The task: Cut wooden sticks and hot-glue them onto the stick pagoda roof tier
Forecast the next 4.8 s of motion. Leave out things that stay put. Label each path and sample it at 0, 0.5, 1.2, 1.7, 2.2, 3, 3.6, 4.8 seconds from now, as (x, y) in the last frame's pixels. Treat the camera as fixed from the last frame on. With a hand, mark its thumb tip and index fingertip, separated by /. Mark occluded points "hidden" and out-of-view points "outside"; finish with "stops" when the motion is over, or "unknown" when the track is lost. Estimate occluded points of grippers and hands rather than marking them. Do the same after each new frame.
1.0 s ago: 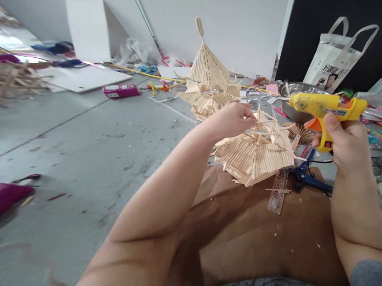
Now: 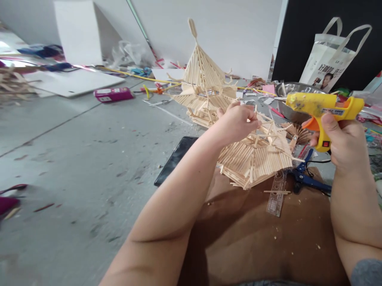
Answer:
yellow hot glue gun: (324, 109) (320, 110) (315, 117) stops
right hand: (321, 114)/(317, 125) (318, 115)/(312, 124) (312, 124)/(311, 136) (308, 128)/(314, 143) stops

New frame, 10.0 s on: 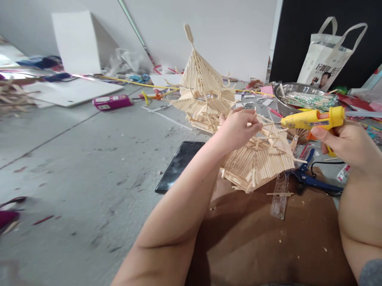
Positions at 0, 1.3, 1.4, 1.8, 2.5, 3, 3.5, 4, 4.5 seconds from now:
yellow hot glue gun: (315, 121) (322, 116) (336, 109) (341, 129) (321, 144) (323, 148) stops
short wooden stick: hidden hidden hidden hidden hidden hidden hidden (260, 198) (264, 217)
right hand: (311, 129)/(320, 144) (319, 125)/(318, 133) (334, 112)/(329, 118) (343, 124)/(338, 130) (324, 141)/(331, 145) (284, 209)/(274, 196) (272, 204)/(268, 201) (272, 212)/(272, 210) (268, 221)/(264, 211)

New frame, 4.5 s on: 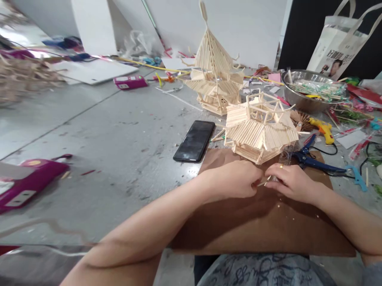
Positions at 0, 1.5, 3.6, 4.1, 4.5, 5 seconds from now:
short wooden stick: (264, 183) (260, 88) hidden hidden hidden hidden
left hand: (251, 185)/(251, 189) (262, 86)/(254, 95) (263, 92)/(258, 94) (257, 95)/(259, 98) (259, 99)/(263, 97) (259, 101)/(265, 96)
right hand: (268, 185)/(264, 179) (263, 93)/(260, 96) (264, 100)/(265, 97) stops

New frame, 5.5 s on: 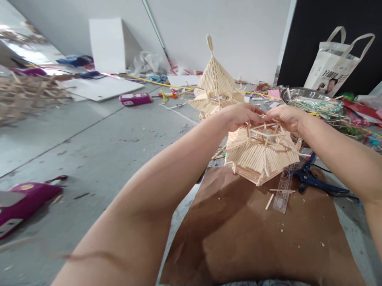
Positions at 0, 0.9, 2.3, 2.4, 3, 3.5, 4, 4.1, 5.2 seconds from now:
left hand: (264, 124)/(267, 117) (262, 124)/(267, 118) (259, 116)/(265, 114) (260, 118)/(267, 117) (262, 120)/(262, 120) (252, 111)/(251, 112) (254, 118)/(256, 118) stops
right hand: (264, 121)/(266, 119) (262, 122)/(268, 120) (262, 123)/(267, 120) (262, 124)/(267, 119) (261, 121)/(264, 121) (259, 112)/(265, 120) (261, 120)/(266, 121) (260, 121)/(266, 123) unknown

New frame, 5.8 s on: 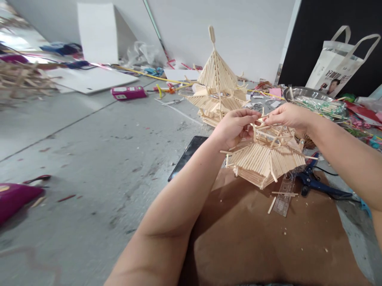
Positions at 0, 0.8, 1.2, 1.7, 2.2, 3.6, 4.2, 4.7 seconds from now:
right hand: (263, 125)/(267, 127) (267, 128)/(269, 129) (268, 131)/(271, 131) (269, 132)/(270, 130) (268, 128)/(270, 132) stops

